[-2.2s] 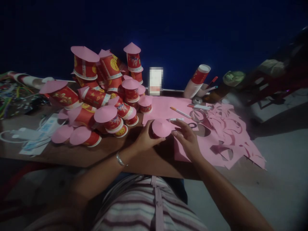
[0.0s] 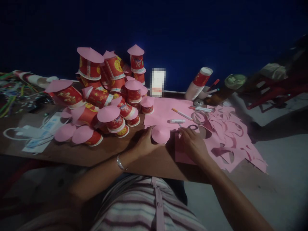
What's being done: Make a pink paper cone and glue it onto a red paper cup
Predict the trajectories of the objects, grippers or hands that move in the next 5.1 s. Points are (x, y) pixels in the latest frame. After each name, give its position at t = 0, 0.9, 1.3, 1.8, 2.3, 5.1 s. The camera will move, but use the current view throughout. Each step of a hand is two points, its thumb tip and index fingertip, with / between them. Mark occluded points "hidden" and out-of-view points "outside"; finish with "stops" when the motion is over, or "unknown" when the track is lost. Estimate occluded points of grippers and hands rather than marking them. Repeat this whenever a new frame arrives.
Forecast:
red paper cup with pink cone top: (160, 135) (169, 113) (151, 119) (149, 119) (159, 125) (105, 91)
left hand: (164, 143)/(159, 127) (154, 137)/(152, 134) (159, 146)/(153, 149) (158, 144)/(153, 147) (149, 142)/(142, 138) (110, 100)/(103, 97)
right hand: (182, 138)/(176, 130) (165, 121)/(170, 113) (151, 125)/(153, 120) (149, 124)/(151, 120) (155, 132)/(160, 123) (158, 149)/(153, 143)

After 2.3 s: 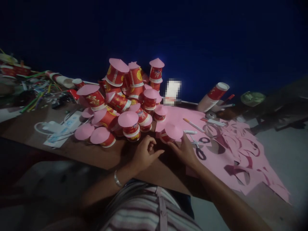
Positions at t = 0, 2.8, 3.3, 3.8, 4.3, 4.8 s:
red paper cup with pink cone top: (172, 133) (128, 97) (134, 96) (141, 98) stops
left hand: (163, 150)/(156, 145) (131, 106)/(124, 102) (130, 102)/(124, 103) (121, 105)/(118, 103) (174, 162)/(172, 162) (168, 145)/(168, 144)
right hand: (168, 141)/(173, 132) (171, 159)/(165, 152) (171, 161)/(165, 154) unknown

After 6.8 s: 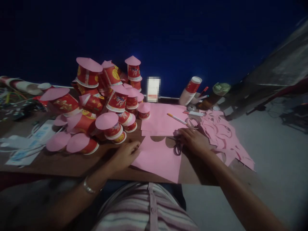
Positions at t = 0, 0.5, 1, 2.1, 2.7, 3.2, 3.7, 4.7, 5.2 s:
pink paper sheet with curved cutouts: (159, 157) (161, 157) (161, 158) (173, 154) (165, 137) stops
black-handled scissors: (178, 144) (178, 143) (177, 139) (240, 141) (187, 134) (185, 134) stops
thin tape roll ring: (193, 122) (193, 122) (193, 122) (193, 122) (193, 122) (193, 122) (179, 128) (155, 140) (154, 140)
small white glue tube: (177, 132) (179, 132) (173, 123) stops
left hand: (141, 149)/(137, 154) (142, 148)/(138, 153) (143, 148)/(139, 153) (146, 138)/(144, 140) (147, 135)/(145, 131) (147, 138)/(147, 131) (147, 138)/(147, 131) (143, 138)/(147, 133) (148, 138)/(149, 136)
right hand: (180, 138)/(178, 132) (180, 138)/(182, 132) (186, 146)/(181, 139) (226, 148)/(231, 136) (192, 142)/(187, 136) (192, 135)/(185, 132) (210, 119)/(209, 120) (168, 146)/(161, 144) (184, 132)/(181, 131)

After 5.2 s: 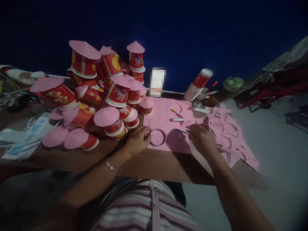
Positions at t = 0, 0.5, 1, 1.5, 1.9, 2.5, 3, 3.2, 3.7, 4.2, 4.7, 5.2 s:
white marker pen: (178, 114) (178, 114) (174, 121) (169, 133) (190, 121) (188, 122) (186, 123) (185, 123) (184, 123) (184, 124) (180, 126) (165, 122)
orange marker cap: (173, 110) (173, 110) (166, 119) (154, 134) (154, 130) (161, 114) stops
left hand: (150, 135)/(151, 133) (151, 134)/(153, 135) (151, 134)/(153, 132) (158, 135)/(160, 132) (160, 132)/(159, 131) (159, 127)/(160, 122) (157, 146)/(154, 131) stops
right hand: (189, 130)/(186, 129) (191, 118)/(192, 121) unknown

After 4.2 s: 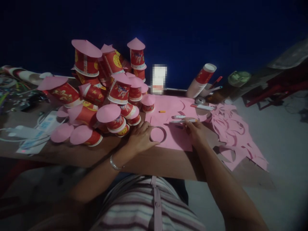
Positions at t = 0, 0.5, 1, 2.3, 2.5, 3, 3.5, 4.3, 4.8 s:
white marker pen: (185, 121) (182, 123) (167, 118) (171, 120) (174, 125) (176, 139) (170, 151) (163, 159) (160, 159)
right hand: (185, 119)/(185, 121) (182, 119)/(181, 123) (166, 117)/(167, 117) (169, 119)/(169, 121) (173, 124)/(172, 126) (175, 140)/(173, 139) (170, 152)/(168, 152) (165, 162)/(160, 158) (163, 165)/(159, 158)

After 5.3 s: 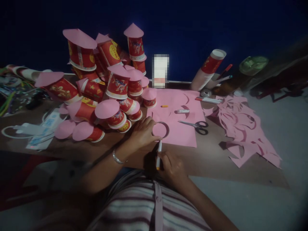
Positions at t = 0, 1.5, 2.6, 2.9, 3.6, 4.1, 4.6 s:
white marker pen: (159, 156) (163, 120) (152, 112) (155, 113) (156, 113) (149, 113) (143, 123)
left hand: (159, 138)/(155, 126) (156, 126)/(161, 119) (156, 114)/(155, 113) (157, 114)/(156, 113) (158, 115)/(157, 114) (151, 116)/(151, 115) (145, 125)/(146, 123)
right hand: (161, 161)/(158, 155) (163, 134)/(161, 126) (167, 133)/(162, 115) (163, 136)/(163, 113) (163, 134)/(163, 113) (164, 135)/(162, 114) (163, 136)/(162, 116)

